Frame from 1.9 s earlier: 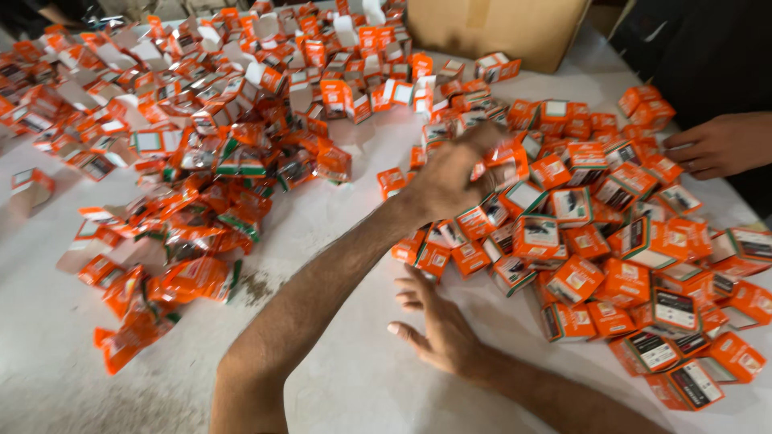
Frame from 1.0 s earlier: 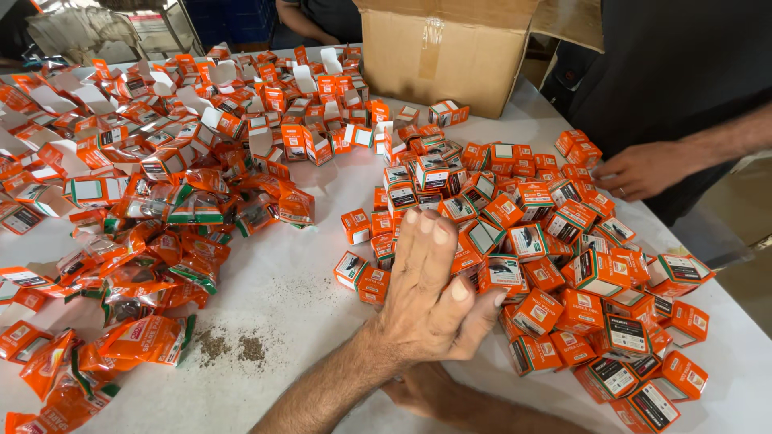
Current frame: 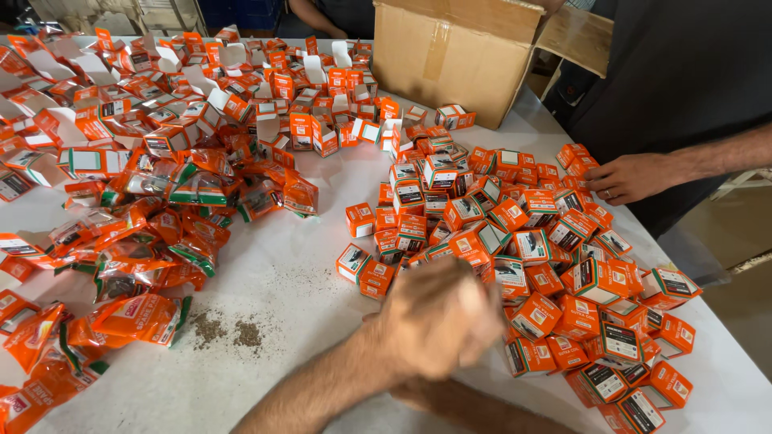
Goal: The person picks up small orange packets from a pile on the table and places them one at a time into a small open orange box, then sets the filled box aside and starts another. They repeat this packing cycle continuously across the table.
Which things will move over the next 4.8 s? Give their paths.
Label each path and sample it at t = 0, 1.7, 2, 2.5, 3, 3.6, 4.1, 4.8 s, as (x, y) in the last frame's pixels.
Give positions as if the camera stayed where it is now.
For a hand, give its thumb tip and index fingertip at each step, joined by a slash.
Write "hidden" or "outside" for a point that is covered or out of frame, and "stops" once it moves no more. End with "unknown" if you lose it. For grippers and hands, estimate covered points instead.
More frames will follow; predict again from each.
small orange box: hidden hidden hidden hidden (302, 140) (321, 187) (282, 208) (362, 314)
orange plastic packet: (298, 195) (298, 195) (298, 195) (298, 195) (298, 206) (298, 213) (248, 276) (250, 265)
right hand: (595, 196)/(579, 192) (355, 373)/(373, 302) (359, 374)/(376, 302) (362, 381)/(370, 317) (373, 427)/(374, 376) (370, 414)/(372, 364) (363, 385)/(363, 324) (363, 369)/(392, 296)

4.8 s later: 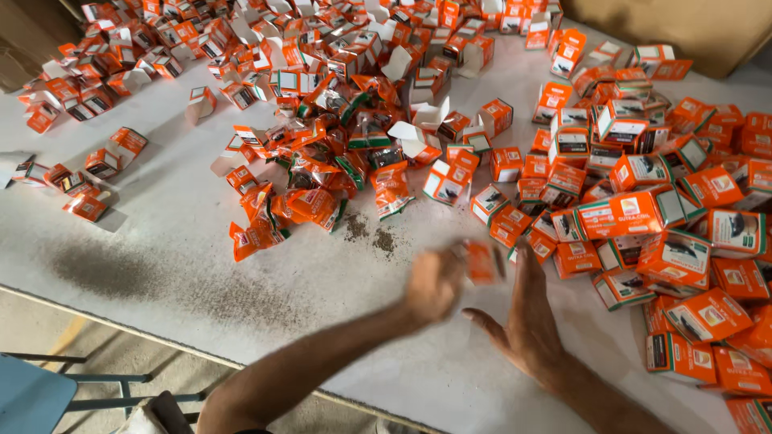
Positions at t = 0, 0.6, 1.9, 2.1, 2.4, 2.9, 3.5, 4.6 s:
small orange box: (482, 262) (462, 285) (480, 274) (479, 275) (476, 277) (483, 275) (487, 283) (485, 286)
orange plastic packet: (391, 189) (393, 202) (482, 293) (476, 280) (474, 282) (478, 272) (485, 286) (485, 285)
left hand: (461, 268)/(463, 254) (401, 219)/(396, 185) (463, 315)/(482, 286) (482, 309)/(487, 293) (476, 305)/(480, 275) (485, 291)/(479, 269) (482, 280)/(480, 248) (474, 277)/(479, 261)
right hand: (471, 313)/(519, 252) (463, 317)/(474, 273) (476, 316)/(483, 273) (477, 317)/(488, 269) (474, 315)/(487, 265) (478, 313)/(501, 261) (479, 313)/(514, 261) (477, 312)/(503, 279)

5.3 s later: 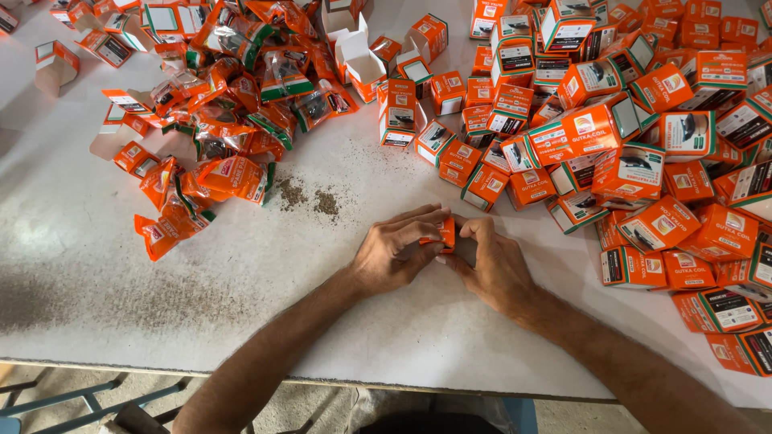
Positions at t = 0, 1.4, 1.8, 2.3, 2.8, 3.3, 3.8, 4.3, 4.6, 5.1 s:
small orange box: (439, 234) (450, 215) (555, 68) (512, 81) stops
small orange box: (397, 112) (397, 112) (390, 103) (441, 253) (447, 217) (434, 226) (433, 219) (428, 225) (429, 224) (435, 230)
orange plastic packet: (323, 105) (323, 105) (323, 105) (323, 105) (323, 105) (373, 140) (437, 236) (430, 228) (425, 228) hidden
left hand: (439, 253)/(438, 237) (421, 242)/(429, 201) (396, 132)/(388, 106) (420, 257)/(437, 236) (403, 203)/(398, 172) (362, 156)/(368, 141) (430, 251)/(438, 222) (432, 223)/(424, 206) (422, 226)/(431, 215) (431, 240)/(437, 214)
right hand: (443, 259)/(471, 230) (459, 237)/(462, 224) (482, 210)/(497, 183) (466, 212)/(448, 209) (435, 246)/(448, 198) (435, 256)/(441, 213) (438, 258)/(437, 214) (432, 259)/(447, 209) (443, 255)/(439, 224) (438, 253)/(448, 225)

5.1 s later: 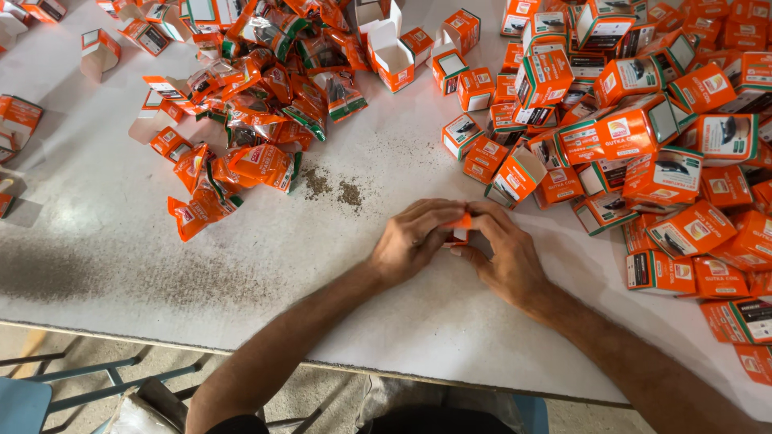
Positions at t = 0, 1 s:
small orange box: (456, 227) (560, 189)
left hand: (451, 236)/(458, 211) (459, 224)/(432, 179)
right hand: (457, 250)/(469, 223) (548, 217)/(558, 195)

